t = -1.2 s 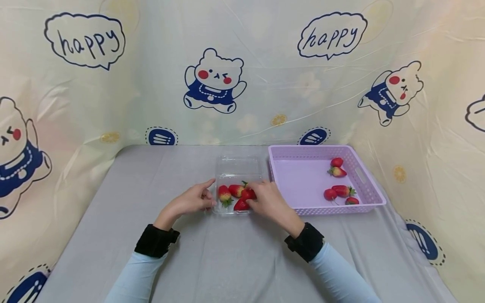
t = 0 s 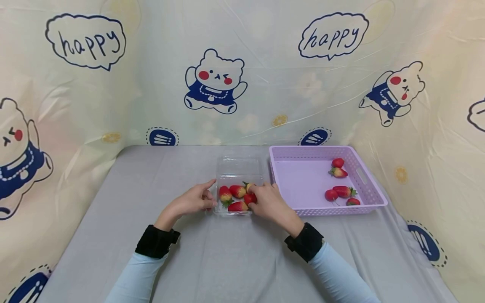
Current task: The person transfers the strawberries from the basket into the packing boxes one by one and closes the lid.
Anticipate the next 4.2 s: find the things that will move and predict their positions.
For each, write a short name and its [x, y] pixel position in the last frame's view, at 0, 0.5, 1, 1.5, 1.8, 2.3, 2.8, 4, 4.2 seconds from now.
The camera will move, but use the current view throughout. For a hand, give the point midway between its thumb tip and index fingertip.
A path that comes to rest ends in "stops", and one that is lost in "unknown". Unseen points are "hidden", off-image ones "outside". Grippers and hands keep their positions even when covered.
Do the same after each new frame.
right hand: [241, 200] [240, 200] [240, 201] [241, 200] [240, 199] [245, 189] [255, 185] [287, 182] [292, 181]

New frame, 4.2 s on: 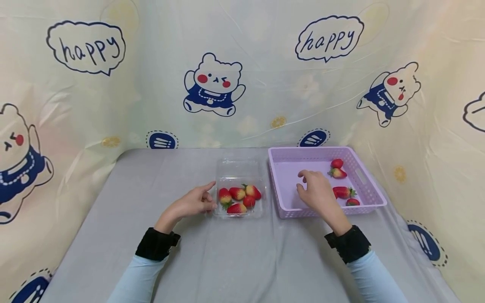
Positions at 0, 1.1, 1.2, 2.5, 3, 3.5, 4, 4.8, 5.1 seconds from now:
small red strawberry: hidden hidden hidden [321, 195] [318, 196] [316, 195] [313, 191] [302, 184] [296, 183]
right hand: [291, 182] [311, 192] [312, 193] [316, 198] [311, 199] [310, 198] [304, 193] [294, 186] [288, 184]

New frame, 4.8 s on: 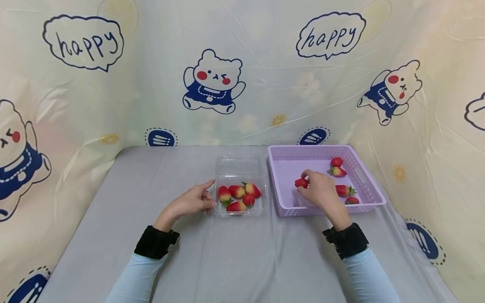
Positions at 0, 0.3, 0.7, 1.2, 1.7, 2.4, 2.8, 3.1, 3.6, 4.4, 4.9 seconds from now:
small red strawberry: [302, 183] [296, 181] [290, 181] [283, 180] [279, 181] [270, 185] [263, 187] [261, 189] [257, 194] [256, 197] [256, 198]
right hand: [294, 184] [288, 183] [282, 182] [276, 181] [270, 182] [262, 185] [256, 188] [254, 190] [250, 194] [245, 201] [247, 201]

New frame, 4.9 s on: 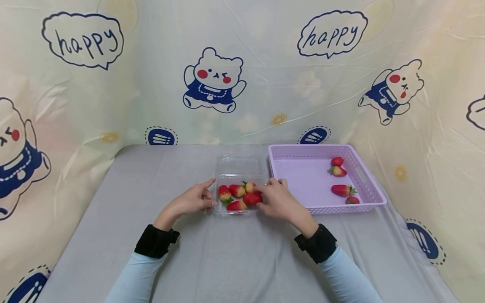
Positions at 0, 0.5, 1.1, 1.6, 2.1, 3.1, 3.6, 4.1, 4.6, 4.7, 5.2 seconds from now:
right hand: [247, 200] [248, 201] [248, 204] [249, 206] [248, 205] [254, 189] [267, 183] [284, 180] [300, 179] [303, 179] [319, 181]

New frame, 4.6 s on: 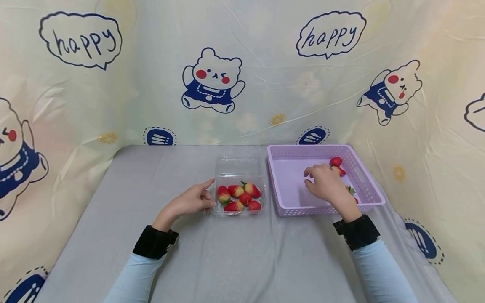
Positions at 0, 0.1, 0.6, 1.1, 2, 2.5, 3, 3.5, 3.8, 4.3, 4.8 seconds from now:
long strawberry with green leaves: [349, 190] [349, 190] hidden hidden [338, 189] [337, 189] [334, 188] [331, 188] [327, 189] [319, 187] [315, 185]
right hand: [299, 179] [301, 179] [318, 181] [324, 180] [327, 184] [330, 191] [326, 188] [324, 189] [320, 190] [312, 189] [308, 187]

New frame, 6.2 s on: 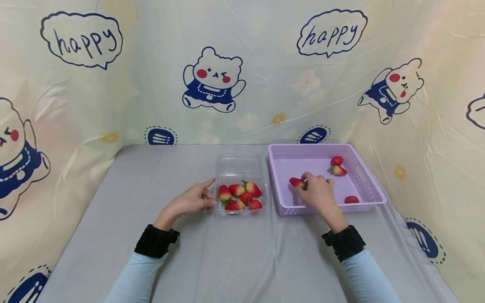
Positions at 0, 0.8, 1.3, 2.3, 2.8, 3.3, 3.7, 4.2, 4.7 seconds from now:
long strawberry with green leaves: [298, 183] [291, 178] [288, 176] [275, 176] [267, 181] [261, 185] [257, 187] [250, 192] [242, 195]
right hand: [292, 185] [285, 180] [283, 178] [270, 178] [261, 184] [255, 188] [251, 190] [245, 193] [237, 198]

